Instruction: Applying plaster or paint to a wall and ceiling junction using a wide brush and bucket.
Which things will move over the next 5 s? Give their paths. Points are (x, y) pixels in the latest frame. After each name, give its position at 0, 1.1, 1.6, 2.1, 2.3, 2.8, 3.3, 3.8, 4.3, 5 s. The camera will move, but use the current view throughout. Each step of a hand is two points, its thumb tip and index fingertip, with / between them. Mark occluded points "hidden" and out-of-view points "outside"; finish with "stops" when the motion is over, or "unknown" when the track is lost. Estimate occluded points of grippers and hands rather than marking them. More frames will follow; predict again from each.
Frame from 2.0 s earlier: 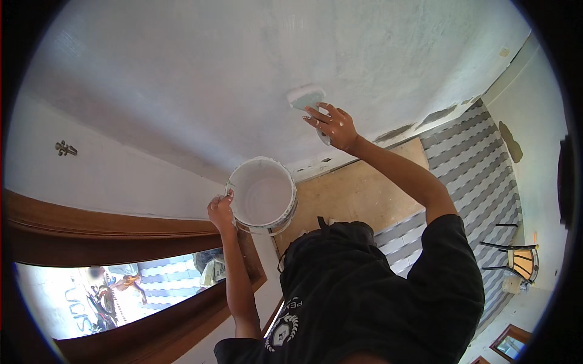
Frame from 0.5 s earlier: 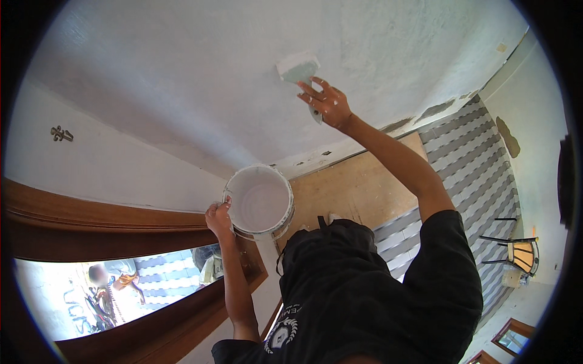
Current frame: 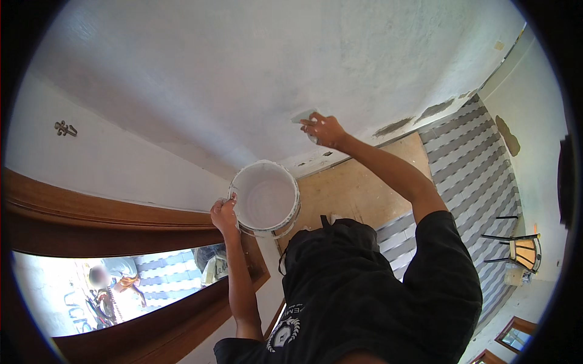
white plastic paint bucket: (265, 198) (256, 210) (257, 209) (256, 206) (255, 209) (250, 209) (245, 214) (242, 212) (242, 209) (248, 213)
wide gray-green paintbrush: (306, 119) (302, 111) (293, 85) (274, 59) (289, 97) (310, 142) (293, 118) (293, 89) (306, 144) (288, 94)
left hand: (232, 196)/(227, 208) (223, 210)/(219, 222) (226, 205)/(220, 217) (224, 205)/(218, 214) (223, 207)/(217, 217) (217, 209)/(213, 221) (214, 211)/(210, 222) (210, 211)/(209, 221) (210, 209)/(208, 220) (219, 213)/(213, 222)
right hand: (310, 132)/(304, 127) (309, 130)/(303, 128) (309, 101)/(296, 95) (286, 82)/(275, 77) (297, 119)/(289, 115) (308, 145)/(310, 141) (298, 118)/(302, 116) (308, 108)/(312, 107) (310, 144)/(313, 145) (303, 107)/(309, 105)

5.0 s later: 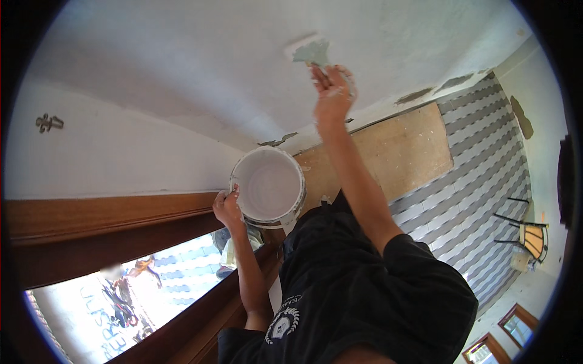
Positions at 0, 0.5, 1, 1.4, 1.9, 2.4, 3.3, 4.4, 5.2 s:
white plastic paint bucket: (267, 187) (287, 183) (299, 185) (303, 171) (334, 139) (354, 105) (357, 46) (346, 57) (346, 54)
wide gray-green paintbrush: (312, 55) (308, 172) (299, 178) (313, 171) (365, 129) (403, 79) hidden hidden hidden
left hand: (235, 189)/(229, 199) (267, 181)/(258, 190) (283, 182)/(272, 193) (277, 167)/(267, 180) (300, 130)/(288, 143) (314, 88)/(301, 98) (294, 7)/(297, 17) (294, 30)/(283, 40) (296, 22)/(282, 39)
right hand: (330, 69)/(336, 67) (328, 165)/(327, 165) (294, 181)/(296, 177) (335, 165)/(333, 162) (394, 124)/(382, 119) (433, 71)/(414, 67) unknown

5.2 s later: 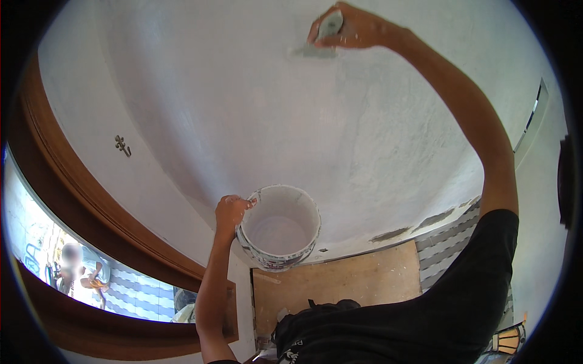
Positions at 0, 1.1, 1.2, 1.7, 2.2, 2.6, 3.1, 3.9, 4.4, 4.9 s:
wide gray-green paintbrush: (318, 44) hidden hidden outside (327, 106) (343, 128) (351, 110) (364, 81) (362, 83) (359, 86)
right hand: (319, 44)/(315, 38) outside outside (339, 1)/outside (338, 133)/(326, 124) (350, 136)/(341, 130) outside (369, 92)/(356, 80) outside (365, 111)/(354, 102)

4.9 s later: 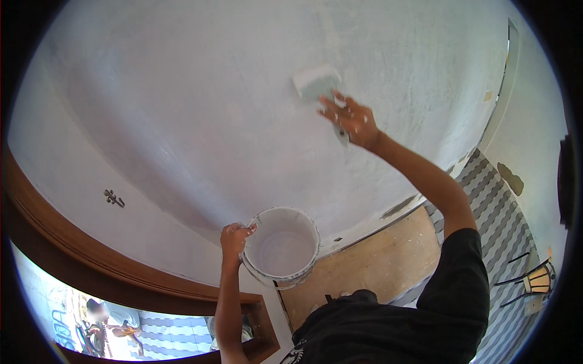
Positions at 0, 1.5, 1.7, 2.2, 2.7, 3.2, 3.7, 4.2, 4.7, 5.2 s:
white plastic paint bucket: (281, 245) (283, 247) (282, 248) (283, 248) (281, 248) (283, 251) (285, 250) (285, 251) (286, 253) (287, 258)
wide gray-green paintbrush: (322, 91) (292, 37) (319, 125) (309, 126) (304, 125) (299, 123) (290, 120) (287, 116) (284, 111) (297, 163)
left hand: (246, 231)/(241, 238) (252, 231)/(244, 240) (249, 233)/(241, 242) (249, 232)/(241, 241) (250, 231)/(241, 242) (248, 234)/(243, 243) (254, 232)/(243, 243) (255, 234)/(246, 242) (259, 236)/(250, 244) (263, 241)/(251, 248)
right hand: (334, 113)/(320, 109) (310, 62)/(294, 51) (333, 146)/(318, 141) (315, 130)/(310, 126) outside (315, 148)/(302, 143) (295, 125)/(291, 121) outside (296, 136)/(285, 132) (302, 183)/(296, 173)

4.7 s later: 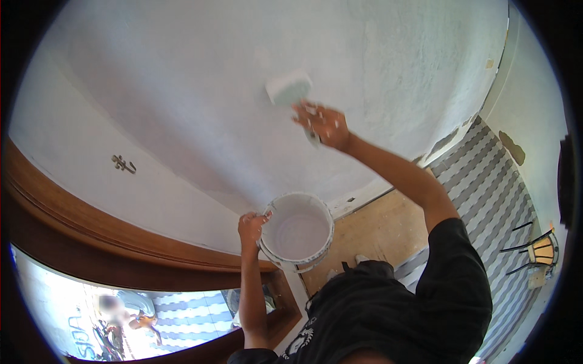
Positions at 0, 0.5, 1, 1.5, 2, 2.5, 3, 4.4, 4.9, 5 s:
white plastic paint bucket: (296, 230) (298, 236) (298, 240) (336, 242) (328, 245) (342, 234) (362, 231) (310, 87) (293, 145) (288, 154)
wide gray-green paintbrush: (293, 95) (307, 148) (329, 195) (356, 226) (373, 219) (378, 234) (358, 228) outside outside outside
left hand: (269, 215)/(260, 223) (274, 220)/(263, 227) (277, 230)/(265, 234) (313, 237)/(299, 241) (315, 237)/(299, 226) (315, 235)/(309, 223) (337, 238)/(330, 229) (252, 83)/(247, 84) (248, 152)/(241, 148) (244, 163)/(237, 159)
right hand: (307, 120)/(296, 117) (313, 167)/(307, 159) (340, 182)/(337, 185) (376, 218)/(372, 220) (394, 218)/(387, 214) (400, 217)/(388, 221) (353, 229)/(351, 224) outside outside unknown

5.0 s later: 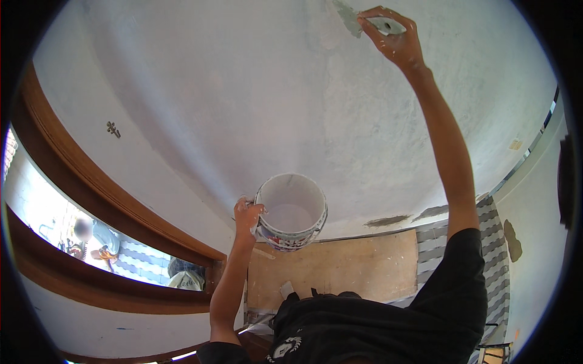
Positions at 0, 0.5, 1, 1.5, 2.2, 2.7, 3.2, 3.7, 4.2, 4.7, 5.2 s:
white plastic paint bucket: (291, 211) (283, 219) (278, 228) (268, 232) (265, 232) (263, 231) (267, 232) (260, 236) (257, 236) stops
wide gray-green paintbrush: (355, 20) (334, 44) (332, 46) (331, 49) (328, 29) (326, 15) outside outside (326, 133) (327, 95) hidden
left hand: (261, 208)/(256, 203) (255, 218)/(250, 212) (252, 225)/(248, 220) (244, 229)/(240, 225) (241, 229)/(237, 224) (240, 227)/(237, 223) (242, 227)/(239, 222) (238, 231)/(236, 225) (234, 230)/(231, 225) (236, 227)/(234, 221) (234, 232)/(231, 226)
right hand: (363, 24)/(363, 16) (342, 48)/(336, 42) outside (351, 73)/(329, 58) outside (354, 47)/(325, 27) outside (324, 4)/outside (333, 159)/(323, 151) (333, 99)/(332, 95) outside

